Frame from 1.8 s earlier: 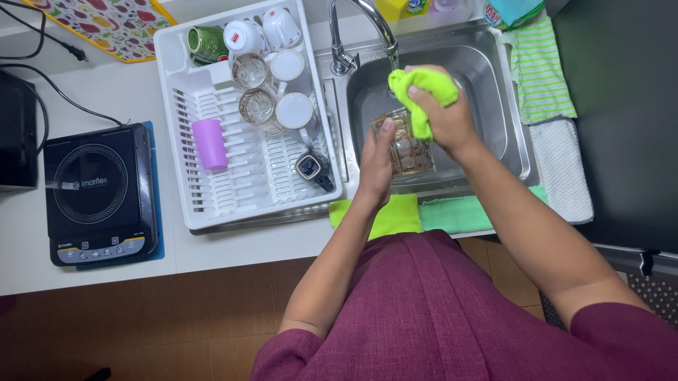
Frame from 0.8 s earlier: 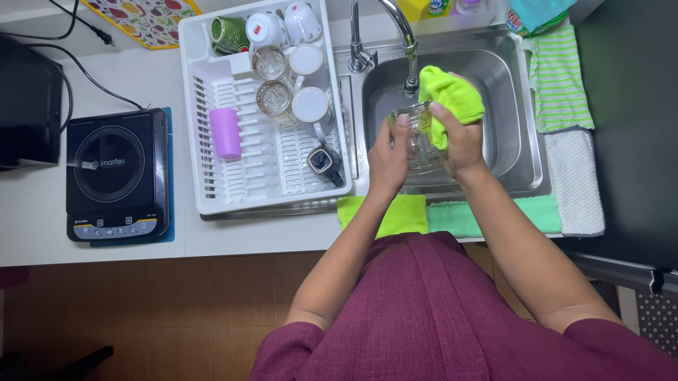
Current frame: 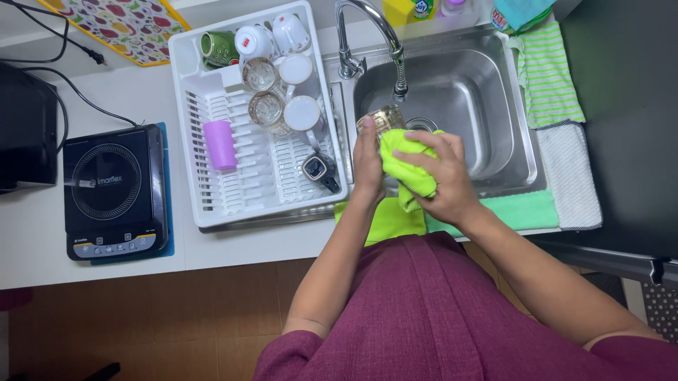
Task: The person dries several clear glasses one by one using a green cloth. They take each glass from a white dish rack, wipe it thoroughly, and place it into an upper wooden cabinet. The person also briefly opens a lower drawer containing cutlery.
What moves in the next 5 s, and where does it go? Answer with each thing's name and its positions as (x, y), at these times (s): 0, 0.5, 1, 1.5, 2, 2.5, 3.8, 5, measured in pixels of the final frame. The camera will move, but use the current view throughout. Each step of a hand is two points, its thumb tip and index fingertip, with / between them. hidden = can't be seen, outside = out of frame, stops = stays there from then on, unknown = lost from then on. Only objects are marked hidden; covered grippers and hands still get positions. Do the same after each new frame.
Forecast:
lime green cloth: (408, 162) (410, 113) (419, 89) (423, 120) (414, 126) (426, 97) (399, 136) (441, 122)
clear patterned glass: (385, 129) (386, 145) (400, 139) (382, 128) (384, 145) (392, 132) (376, 149) (412, 159)
left hand: (367, 119)/(390, 119) (374, 121)/(382, 118) (378, 118)/(397, 114) (367, 113)/(378, 122) (379, 123)/(396, 116) (387, 116)/(388, 121) (374, 132)/(381, 126) (391, 134)/(413, 130)
right hand: (403, 172)/(397, 146) (402, 114)/(405, 92) (408, 105)/(409, 87) (412, 123)/(413, 98) (409, 138)/(411, 103) (415, 99)/(411, 86) (396, 151)/(401, 121) (429, 127)/(423, 117)

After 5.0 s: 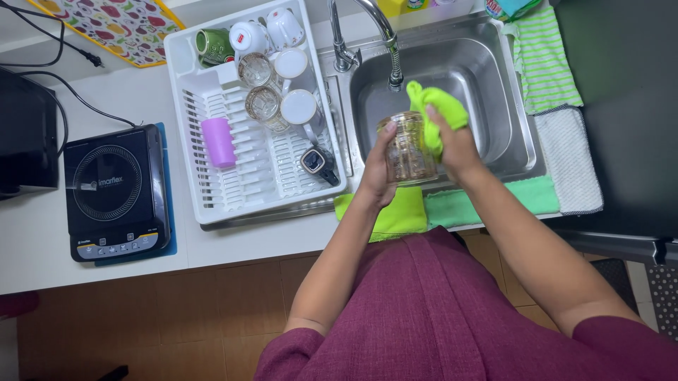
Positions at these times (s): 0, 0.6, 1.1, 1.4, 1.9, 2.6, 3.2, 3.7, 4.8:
lime green cloth: (436, 110) (410, 125) (410, 143) (414, 92) (427, 120) (424, 161) (317, 156) (237, 194) (250, 160)
clear patterned glass: (408, 148) (389, 142) (374, 133) (410, 144) (394, 136) (356, 128) (291, 133) (236, 165) (252, 153)
left hand: (386, 123)/(408, 120) (373, 116)/(396, 117) (361, 113)/(381, 108) (396, 123)/(398, 115) (380, 125)/(374, 109) (339, 122)/(342, 110) (276, 129)/(273, 137) (207, 138)/(236, 138) (223, 135)/(238, 124)
right hand: (424, 115)/(419, 105) (404, 143)/(405, 112) (406, 143)/(404, 117) (416, 95)/(405, 91) (414, 124)/(413, 104) (428, 151)/(414, 140) (302, 168)/(317, 134) (240, 218)/(232, 179) (273, 171)/(248, 150)

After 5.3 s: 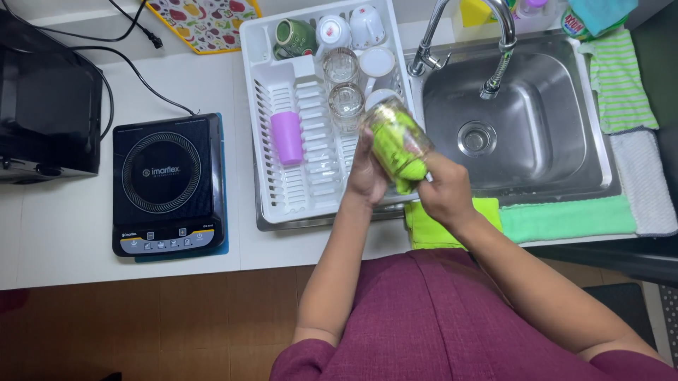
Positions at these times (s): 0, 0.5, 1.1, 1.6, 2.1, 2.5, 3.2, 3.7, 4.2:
lime green cloth: (398, 151) (395, 159) (392, 162) (409, 149) (406, 144) (416, 155) (404, 168) (410, 151) (402, 161)
clear patterned glass: (397, 139) (395, 147) (382, 143) (375, 121) (388, 128) (390, 141) (387, 152) (386, 142) (394, 141)
left hand: (368, 132)/(394, 113) (373, 130)/(400, 118) (374, 128)/(376, 110) (347, 113)/(373, 105) (361, 129)/(374, 109) (382, 133)/(373, 113) (348, 137)/(362, 101) (373, 143)/(371, 111) (378, 117)/(377, 108)
right hand: (423, 170)/(408, 156) (421, 178)/(404, 152) (409, 175)/(398, 150) (415, 174)/(426, 145) (392, 159)/(401, 127) (407, 161)/(404, 136) (391, 179)/(390, 132) (399, 160)/(391, 135) (388, 185)/(385, 142)

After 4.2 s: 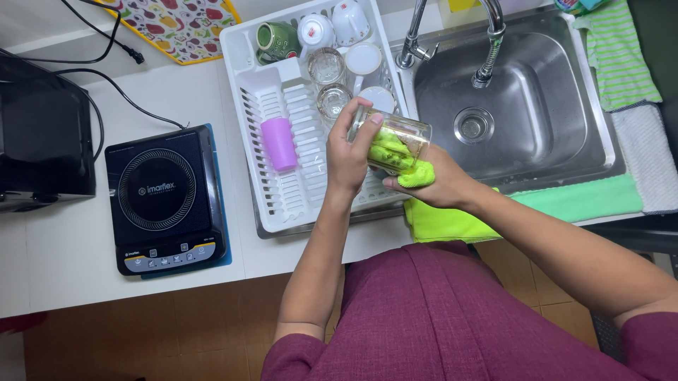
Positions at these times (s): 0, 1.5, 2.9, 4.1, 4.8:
lime green cloth: (403, 161) (593, 120) (585, 107) (578, 99) (645, 37)
clear patterned glass: (392, 142) (572, 108) (592, 76) (566, 63) (555, 88)
left hand: (373, 120)/(372, 109) (547, 77)/(546, 80) (582, 54)/(561, 23) (561, 44)/(550, 35) (561, 53)/(549, 45)
right hand: (390, 186)/(383, 143) (567, 139)/(587, 103) (570, 122)/(587, 69) (561, 119)/(573, 79) (639, 41)/outside

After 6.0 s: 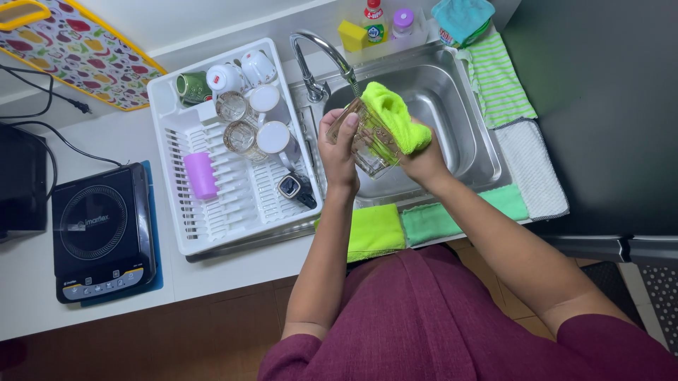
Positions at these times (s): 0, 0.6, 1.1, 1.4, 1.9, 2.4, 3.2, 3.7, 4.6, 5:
lime green cloth: (396, 120) (390, 127) (396, 105) (399, 136) (424, 125) hidden hidden hidden hidden hidden
clear patterned glass: (366, 138) (369, 156) (359, 129) (388, 67) hidden hidden hidden hidden hidden hidden
left hand: (347, 121)/(346, 114) (352, 119)/(345, 114) (367, 111)/(345, 97) (412, 70)/(343, 7) unknown
right hand: (387, 144)/(388, 123) (393, 139)/(394, 120) (386, 124)/(391, 111) (390, 129)/(384, 121) (428, 119)/(420, 124) unknown

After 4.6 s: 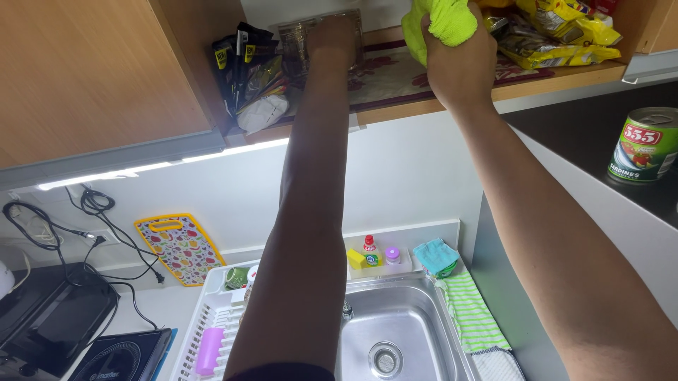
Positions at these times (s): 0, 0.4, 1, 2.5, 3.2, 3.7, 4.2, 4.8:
lime green cloth: (439, 23) (436, 34) (344, 334) outside (392, 367) (416, 360) (423, 346) (422, 340)
clear patterned glass: (230, 330) (230, 330) (230, 330) (217, 331) hidden hidden (414, 359) (408, 349)
left hand: (342, 48)/(342, 26) (364, 83)/(357, 76) (275, 329)/(278, 325) (272, 350)/(252, 325) outside/(391, 362) outside/(409, 361) outside/(409, 352) (445, 379)/(409, 351)
right hand: (424, 18)/(440, 7) (425, 29)/(438, 21) (348, 344)/(348, 326) outside (379, 380)/(388, 355) (402, 370)/(414, 350) (412, 359)/(418, 335) (411, 349)/(411, 335)

